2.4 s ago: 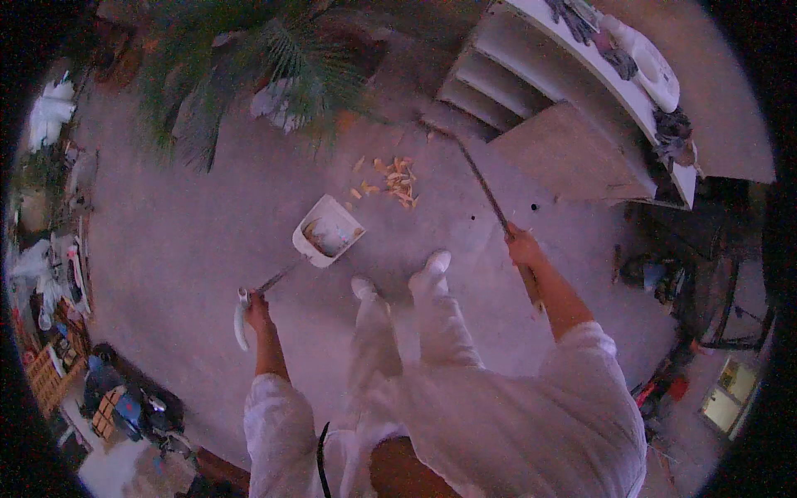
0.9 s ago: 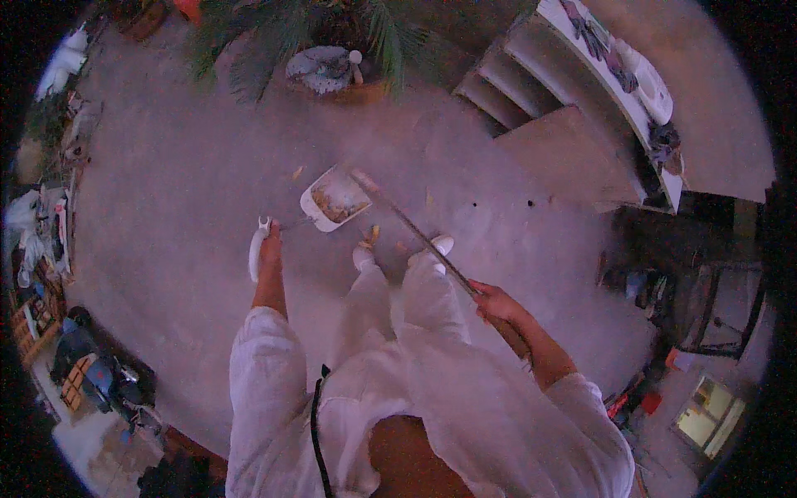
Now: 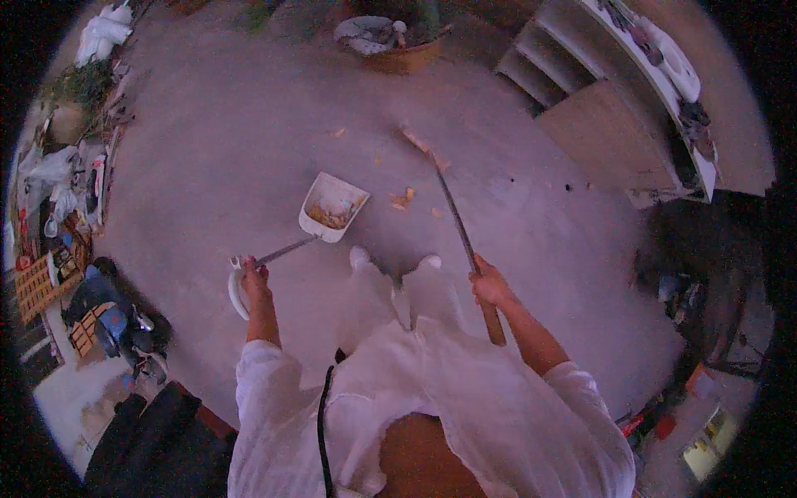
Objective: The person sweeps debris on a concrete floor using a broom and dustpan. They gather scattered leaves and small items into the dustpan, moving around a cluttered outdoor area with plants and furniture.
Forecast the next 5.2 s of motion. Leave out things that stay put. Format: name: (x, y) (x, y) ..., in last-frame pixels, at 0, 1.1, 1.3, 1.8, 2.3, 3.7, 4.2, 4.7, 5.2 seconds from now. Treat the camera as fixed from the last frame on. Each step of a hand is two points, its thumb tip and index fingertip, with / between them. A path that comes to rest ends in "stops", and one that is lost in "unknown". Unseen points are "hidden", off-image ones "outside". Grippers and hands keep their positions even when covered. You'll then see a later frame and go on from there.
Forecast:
long-handled broom: (453, 209) (487, 232) (448, 241) (393, 211) (388, 187) outside outside (343, 4) (334, 21)
white long-handled dustpan: (331, 209) (347, 205) (351, 203) (351, 202) (345, 197) (252, 92) (257, 46) (270, 30) (274, 27)
pile of dry yellow leaves: (329, 217) (339, 206) (343, 204) (338, 204) (334, 198) (238, 78) (250, 27) (265, 12) (268, 11)
left hand: (248, 258)/(250, 259) (271, 225)/(275, 230) (277, 222)/(279, 225) (270, 225)/(276, 232) (274, 221)/(280, 226) (172, 101)/(175, 105) (181, 38)/(181, 41) (192, 15)/(194, 18) (204, 5)/(205, 8)
right hand: (470, 273)/(474, 253) (499, 306)/(499, 301) (452, 288)/(452, 288) (449, 288)/(450, 272) (431, 232)/(428, 227) (296, 12)/(302, 13) outside (372, 4)/(376, 8) (342, 13)/(345, 18)

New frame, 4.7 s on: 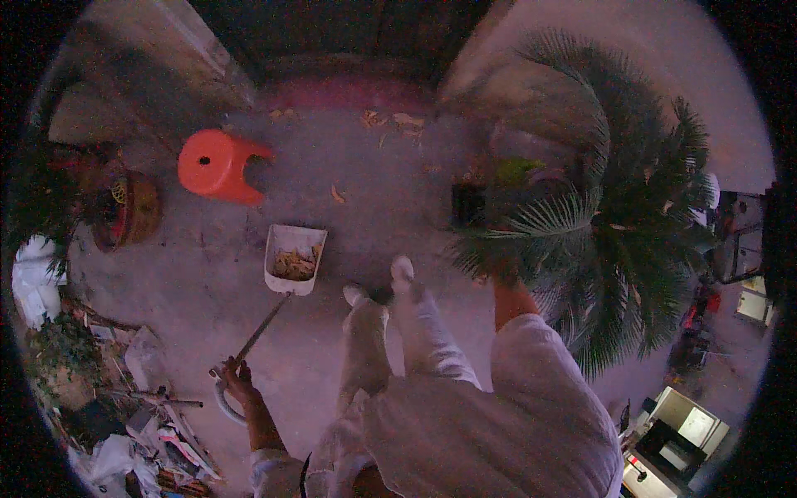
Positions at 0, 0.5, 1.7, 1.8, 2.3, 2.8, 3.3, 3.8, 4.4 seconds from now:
long-handled broom: (469, 274) (472, 304) (450, 221) (440, 202) (399, 184) (379, 193) (338, 229) (333, 232) (213, 243)
white long-handled dustpan: (294, 261) (296, 254) (299, 234) (301, 231) (307, 230) stops
black foam block: (468, 204) (468, 204) (468, 204) (468, 204) (468, 204) (468, 204) (468, 204) (431, 230) (367, 223)
pile of dry yellow leaves: (294, 264) (294, 256) (298, 235) (299, 234) (305, 233) (308, 225) stops
left hand: (225, 365)/(228, 360) (223, 338)/(225, 336) (228, 303)/(225, 302) (228, 303)/(226, 303) (238, 294)/(240, 291) (246, 300)/(244, 298) (331, 333)/(327, 327) (337, 346)/(330, 336) (325, 391)/(308, 371)
right hand: (486, 248)/(486, 245) (470, 284)/(469, 284) (443, 246)/(443, 247) (447, 261)/(447, 259) (429, 259)/(426, 249) (399, 278)/(399, 253) (408, 279)/(420, 271) (426, 255)/(430, 252) (378, 252)/(384, 236)

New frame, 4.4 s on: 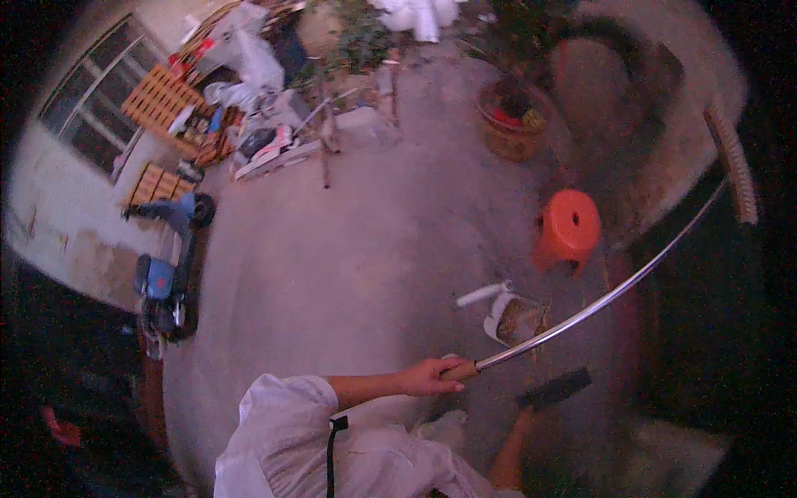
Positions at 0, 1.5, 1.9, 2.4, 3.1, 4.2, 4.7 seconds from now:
long-handled broom: (610, 296) (200, 259) (208, 245) (248, 199) (587, 268) (620, 351) (626, 343)
black foam block: (555, 388) (209, 127) (233, 192) stops
left hand: (463, 387)/(472, 366) (203, 310)/(206, 314) (205, 298)/(207, 302) (220, 268)/(226, 269) (384, 362)/(424, 334) (501, 309)/(503, 300) (497, 260)/(497, 257)
right hand: (533, 401)/(541, 403) (251, 138)/(254, 127) (328, 240)/(333, 234) (286, 308)/(301, 301) (441, 357)/(459, 354) (587, 407)/(592, 403) (587, 399)/(599, 389)

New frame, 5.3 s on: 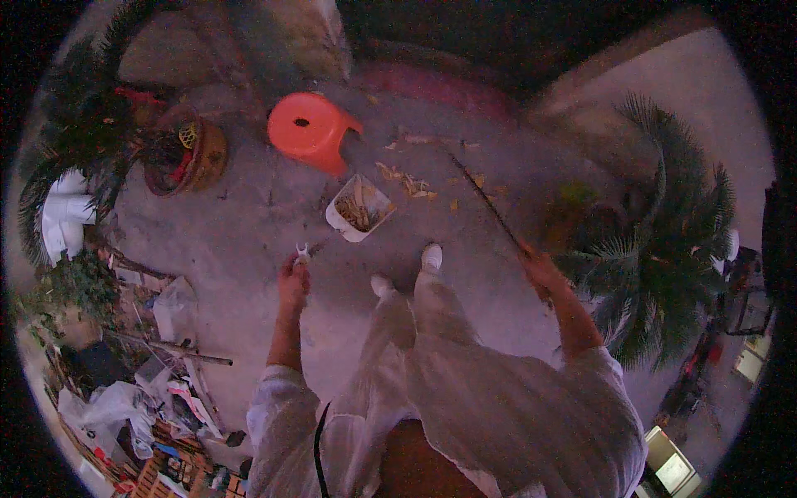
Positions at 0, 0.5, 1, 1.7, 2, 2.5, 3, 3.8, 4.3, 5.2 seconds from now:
long-handled broom: (486, 202) (435, 272) (519, 227) (508, 291) (472, 301) (483, 277) (462, 283) (455, 134) (498, 227) (439, 307)
white long-handled dustpan: (359, 209) (356, 210) (370, 214) (376, 224) (376, 232) (378, 231) (376, 232) (363, 233) (345, 264) (365, 283)
pile of dry yellow leaves: (356, 212) (358, 215) (370, 219) (375, 227) (376, 235) (379, 231) (378, 232) (365, 234) (345, 264) (368, 282)
left hand: (303, 263)/(299, 255) (286, 241)/(289, 240) (296, 254)/(296, 245) (298, 262)/(299, 255) (309, 274)/(308, 265) (307, 284)/(307, 277) (314, 288)/(316, 282) (311, 337)/(305, 328) (293, 368)/(291, 360) (323, 373)/(320, 365)
right hand: (517, 256)/(515, 243) (478, 320)/(477, 297) (519, 272)/(519, 262) (510, 332)/(509, 325) (482, 352)/(480, 342) (508, 340)/(507, 321) (508, 327)/(503, 309) (482, 180)/(478, 162) (549, 265)/(542, 249) (503, 347)/(500, 327)

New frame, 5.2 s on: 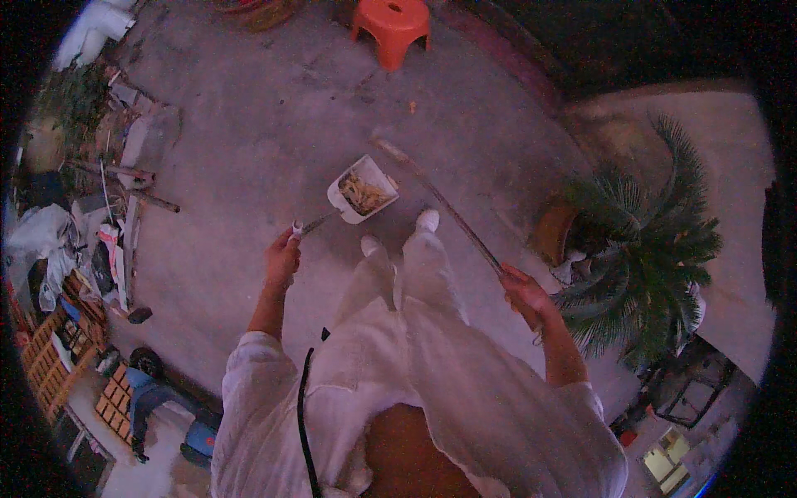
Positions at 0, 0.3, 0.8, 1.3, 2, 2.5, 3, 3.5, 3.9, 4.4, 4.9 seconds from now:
long-handled broom: (456, 218) (453, 238) (484, 179) (444, 214) (432, 218) (438, 193) (453, 227) (467, 229) (419, 309) (481, 269) (409, 328)
white long-handled dustpan: (361, 190) (364, 195) (365, 197) (349, 196) (349, 202) (352, 205) (360, 249) (345, 252) (336, 257) (338, 263) (324, 270)
pile of dry yellow leaves: (362, 193) (365, 197) (363, 199) (350, 198) (349, 203) (351, 206) (360, 250) (343, 253) (336, 259) (339, 263) (326, 269)
left hand: (297, 238)/(297, 230) (307, 236)/(307, 228) (307, 246)/(306, 240) (304, 238)/(303, 234) (305, 231)/(318, 237) (307, 237)/(316, 245) (307, 308)/(315, 317) (290, 300)/(295, 311) stops
right hand: (506, 282)/(504, 265) (475, 291)/(474, 278) (501, 233)/(503, 218) (504, 252)/(497, 245) (474, 260)/(470, 248) (465, 241)/(467, 225) (490, 265)/(488, 255) (476, 279)/(477, 264) (465, 355)/(466, 340) (486, 321)/(486, 315) (456, 382)/(457, 366)

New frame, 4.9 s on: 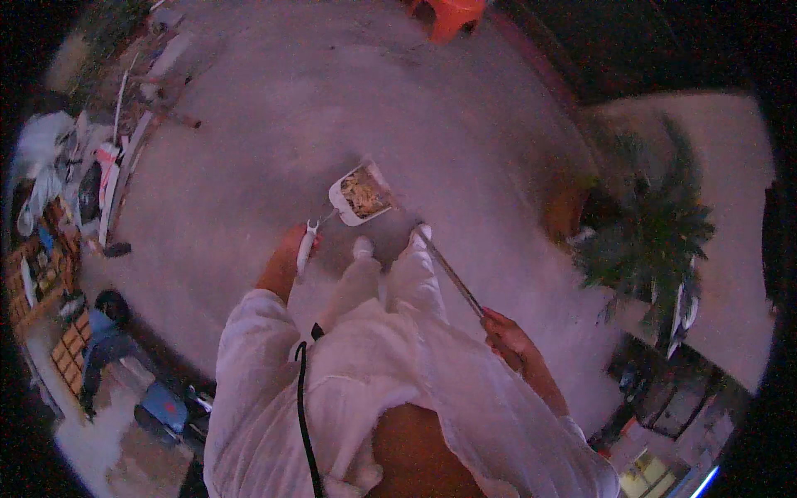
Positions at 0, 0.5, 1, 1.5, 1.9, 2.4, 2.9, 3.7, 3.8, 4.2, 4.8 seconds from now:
long-handled broom: (442, 261) (433, 182) (345, 207) (437, 279) (464, 297) (435, 320) (427, 268) (395, 444) (368, 444) (285, 401) (202, 373)
white long-handled dustpan: (360, 195) (340, 220) (301, 283) (334, 265) (343, 271) (359, 282) (350, 273) (372, 360) (358, 357) (325, 311) (252, 316)
pile of dry yellow leaves: (362, 194) (339, 221) (300, 284) (334, 266) (341, 271) (359, 282) (349, 272) (366, 364) (351, 359) (320, 310) (252, 318)
left hand: (312, 221)/(317, 230) (316, 295)/(324, 300) (293, 357)/(302, 358) (289, 338)/(297, 344) (277, 309)/(284, 321) (284, 327)/(291, 334) (278, 317)/(289, 326) (268, 365)/(277, 379) (252, 345)/(260, 357) (238, 248)/(237, 262) (206, 228)/(197, 237)
right hand: (489, 320)/(486, 309) (506, 227)/(500, 216) (384, 233)/(381, 224) (488, 329)/(486, 315) (459, 346)/(462, 336) (460, 377)/(458, 363) (441, 313)/(441, 305) (389, 478)/(390, 464) (358, 479)/(363, 465) (250, 440)/(262, 430) (155, 393)/(164, 387)

